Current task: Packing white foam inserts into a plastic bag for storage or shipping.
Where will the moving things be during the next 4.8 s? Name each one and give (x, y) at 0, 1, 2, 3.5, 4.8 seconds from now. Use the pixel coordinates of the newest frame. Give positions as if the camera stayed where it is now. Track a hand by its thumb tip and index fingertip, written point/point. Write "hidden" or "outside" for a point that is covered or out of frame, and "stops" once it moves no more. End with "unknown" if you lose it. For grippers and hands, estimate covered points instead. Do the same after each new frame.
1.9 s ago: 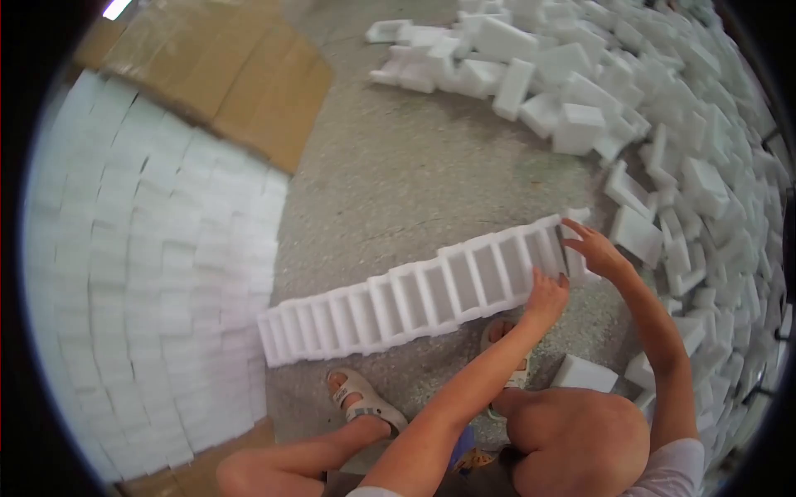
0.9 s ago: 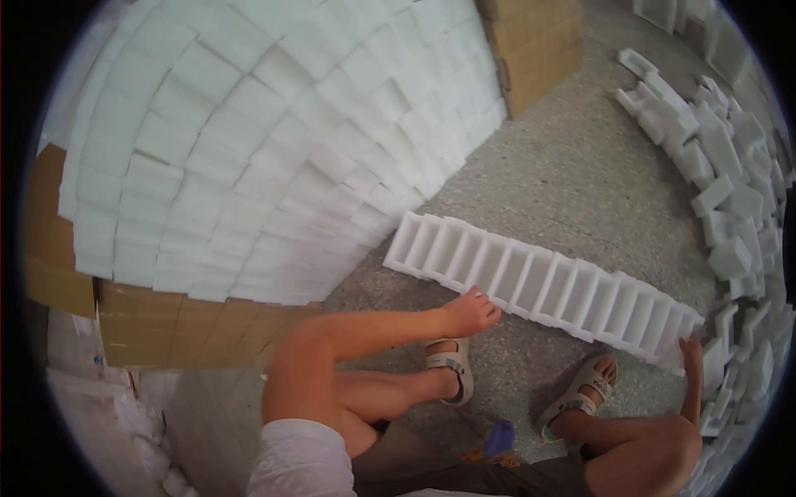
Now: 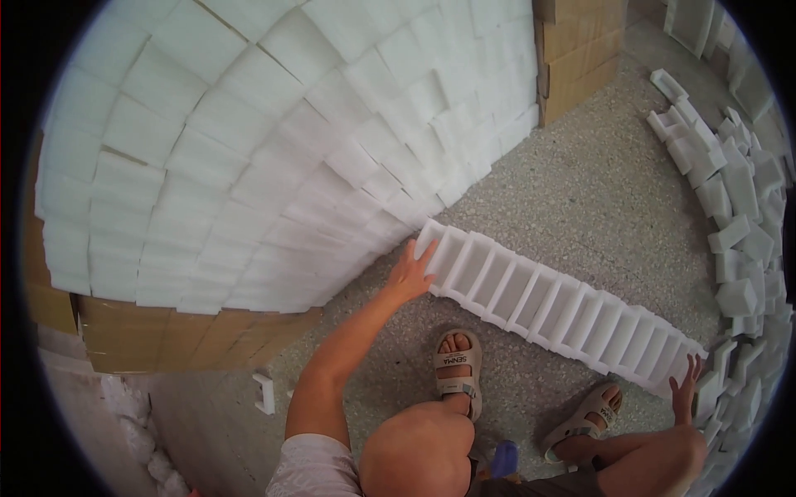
long row of nested white foam inserts: (560, 311) (513, 364) (374, 114) (348, 174) (272, 149)
left hand: (432, 275)/(432, 241) (407, 332)/(393, 326) (284, 248)/(279, 259) (243, 341)/(245, 353) (112, 357)/(113, 358)
right hand: (675, 384)/(691, 355) (622, 417)/(634, 414) (528, 9)/(541, 4) (508, 28)/(521, 29) (549, 8)/(543, 3)

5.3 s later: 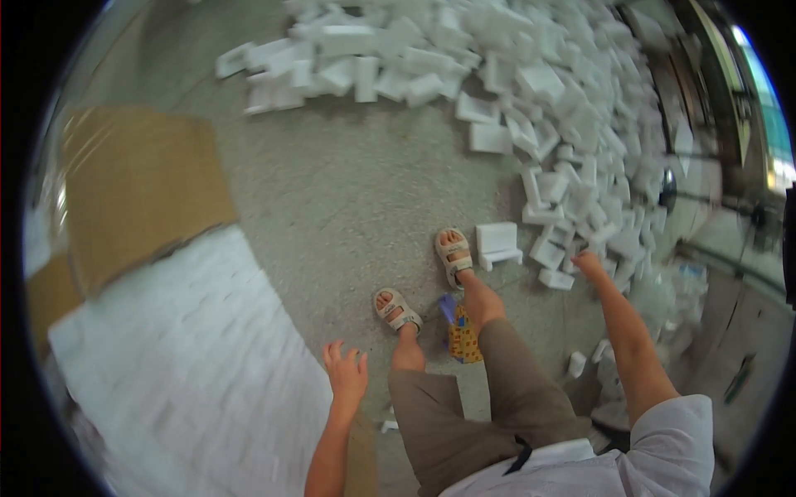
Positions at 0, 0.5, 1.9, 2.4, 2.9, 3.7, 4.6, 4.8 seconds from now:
second row of nested white foam inserts: hidden hidden hidden hidden hidden hidden (411, 393) (391, 386)
white foam insert: hidden hidden hidden (490, 266) (490, 266) (490, 266) (441, 277) (427, 312)
left hand: (360, 361)/(355, 356) (490, 323)/(495, 296) (393, 286)/(376, 260) (369, 353)/(353, 328) (370, 299)/(356, 279) (405, 358)/(392, 348) (428, 345)/(417, 337) (418, 336)/(406, 325)
right hand: (570, 262)/(576, 263) (495, 334)/(496, 329) (665, 303)/(671, 307) (603, 244)/(600, 234) (527, 180)/(529, 153) (448, 333)/(429, 327) (463, 271)/(452, 273) (473, 265)/(450, 263)

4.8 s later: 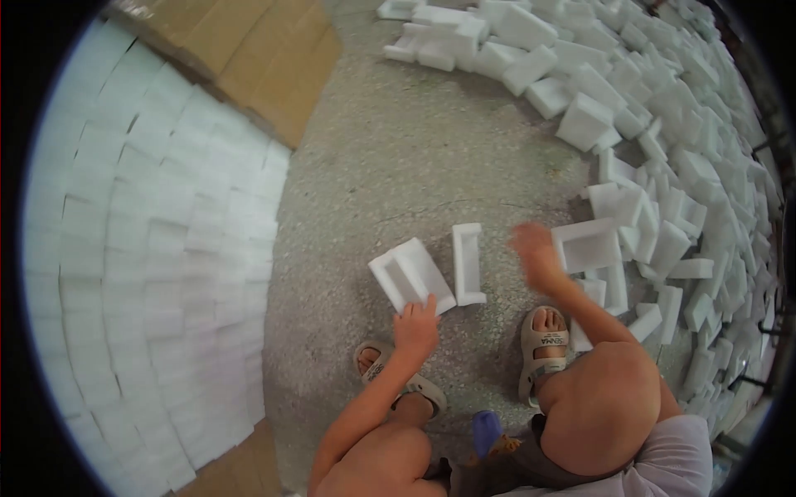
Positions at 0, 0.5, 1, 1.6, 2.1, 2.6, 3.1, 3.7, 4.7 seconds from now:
second row of nested white foam inserts: (412, 277) (447, 279) (449, 274) (438, 260) (438, 260) (415, 264) (430, 266) (399, 257) (418, 263)
white foam insert: (587, 245) (526, 263) (489, 264) (467, 250) (467, 250) hidden hidden hidden hidden
white foam insert: hidden hidden hidden (610, 210) (512, 223) (452, 245) hidden hidden hidden
white foam insert: hidden hidden hidden hidden (600, 202) (554, 225) (483, 252) (483, 252) hidden
white foam insert: hidden hidden hidden (583, 313) (583, 313) (583, 313) (583, 313) (543, 293) (499, 248)
white foam insert: hidden hidden hidden hidden hidden (592, 223) (592, 223) (592, 223) (541, 250)
left hand: (432, 318)/(431, 294) (447, 317)/(452, 297) (435, 327)/(438, 308) (401, 301)/(420, 277) (522, 281)/(519, 257) (468, 286)/(460, 270) (462, 300)/(463, 278) (502, 300)/(521, 260) (490, 293)/(493, 274)
right hand: (531, 260)/(515, 243) (523, 255)/(527, 251) (476, 277)/(482, 264) (621, 218)/(631, 203) (588, 220)/(609, 210) (555, 227)/(550, 221) (539, 254)/(529, 227) (530, 282)/(524, 271) (537, 245)/(546, 246)

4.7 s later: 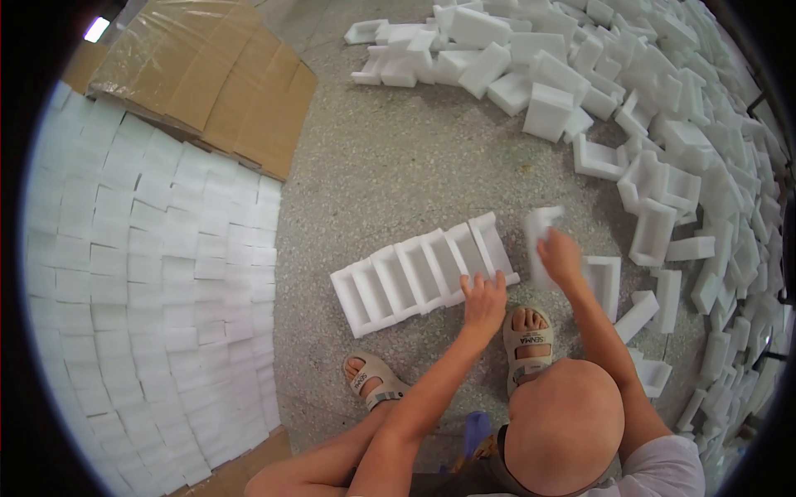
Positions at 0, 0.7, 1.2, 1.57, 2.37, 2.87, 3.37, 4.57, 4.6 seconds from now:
second row of nested white foam inserts: (423, 273) (408, 266) (429, 272) (409, 269) (398, 256) (412, 264) (403, 276) (400, 285) (400, 285)
white foam insert: (544, 246) (483, 243) hidden hidden hidden hidden hidden hidden hidden
white foam insert: (602, 286) (586, 283) (521, 246) (502, 243) hidden hidden hidden hidden hidden
white foam insert: (652, 232) (652, 232) (648, 237) (530, 237) (483, 233) hidden hidden hidden hidden
white foam insert: (636, 316) (636, 316) (636, 316) (636, 316) (589, 301) (525, 232) (504, 247) hidden hidden
white foam insert: (668, 299) (668, 299) (668, 299) (668, 299) (668, 299) (626, 267) (527, 246) (497, 261) (497, 261)
white foam insert: hidden hidden hidden (628, 180) (628, 180) (628, 180) (628, 180) (564, 244) (563, 243)
white foam insert: (599, 158) (599, 158) (599, 158) (599, 158) (599, 158) (599, 158) (599, 158) (567, 180) (565, 179)
left hand: (498, 296)/(499, 277) (516, 318)/(521, 289) (527, 279)/(524, 257) (495, 288)/(496, 270) (547, 338)/(556, 297) (527, 272)/(525, 260) (497, 292)/(497, 279) (558, 299)/(559, 284) (558, 297)/(559, 284)
right hand: (540, 242)/(549, 242) (599, 284)/(615, 275) (641, 261)/(646, 247) (542, 283)/(539, 268) (587, 316)/(586, 291) (627, 284)/(638, 273) (532, 254)/(538, 250) (593, 208)/(588, 190) (585, 190)/(582, 174)

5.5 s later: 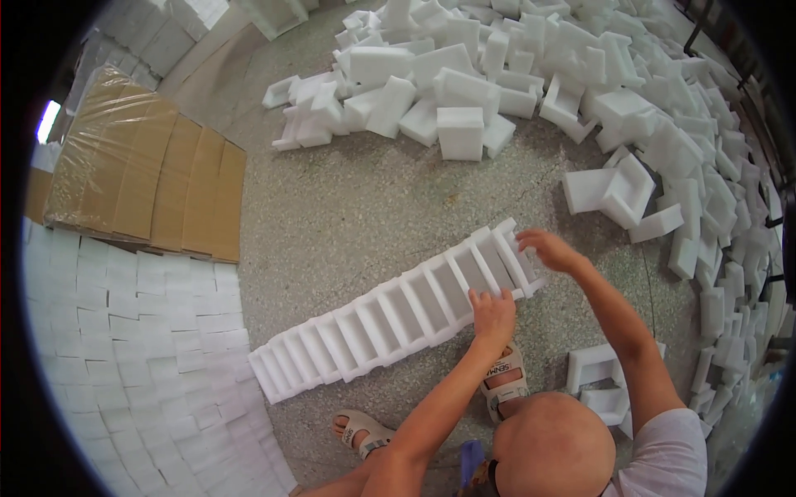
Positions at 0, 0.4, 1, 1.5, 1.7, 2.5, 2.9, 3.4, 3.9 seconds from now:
second row of nested white foam inserts: (398, 317) (397, 319) (394, 318) (408, 310) (406, 313) (406, 313) (439, 288) (439, 285) (451, 301)
white foam insert: (588, 190) (580, 204) (557, 220) (538, 243) (538, 243) hidden hidden hidden hidden
white foam insert: (627, 190) (627, 190) (627, 190) (621, 178) (608, 174) (559, 229) hidden hidden hidden
left hand: (502, 306)/(500, 295) (531, 294)/(531, 270) (520, 296)/(519, 278) (528, 294)/(526, 274) (524, 318)/(524, 294) (307, 425)/(300, 412) (409, 361)/(399, 343) (415, 349)/(410, 339) (343, 367)/(313, 350)
right hand: (541, 246)/(525, 242) (597, 201)/(577, 186) (561, 232)/(572, 207) (609, 197)/(612, 187) (604, 216)/(606, 204) (591, 229)/(584, 204) (596, 226)/(585, 198) (594, 217)/(583, 185) (604, 235)/(591, 207)

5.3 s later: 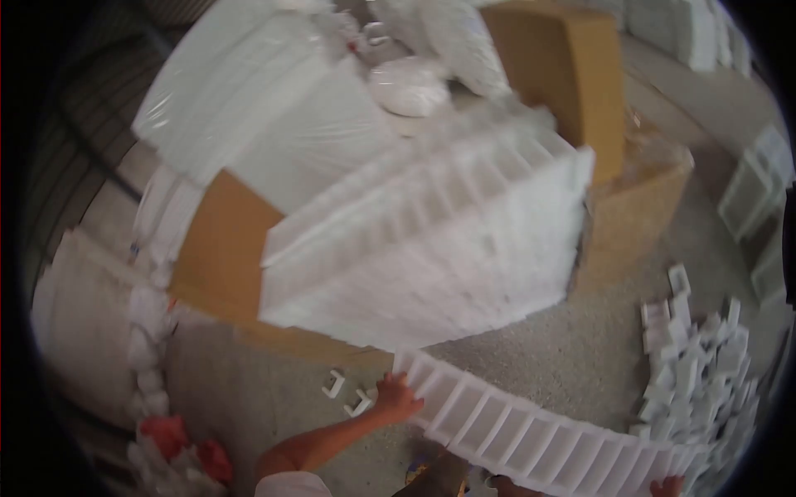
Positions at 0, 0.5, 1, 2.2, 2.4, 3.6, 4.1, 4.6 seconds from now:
second row of nested white foam inserts: (535, 441) (490, 162) (502, 136) (476, 188) (476, 188) hidden hidden hidden
armful of loose white foam inserts: hidden hidden hidden hidden hidden outside (604, 496) outside
left hand: (422, 403)/(408, 397) (328, 228)/(310, 228) (342, 255)/(335, 261) (426, 272)/(422, 266) (506, 294)/(503, 287) (740, 378)/(749, 359) (713, 441)/(717, 433) (672, 456)/(680, 446)
right hand: (652, 487)/(660, 481) (729, 122)/(739, 118) (625, 48)/(620, 43) (553, 421)/(559, 416) (547, 477)/(552, 475) unknown

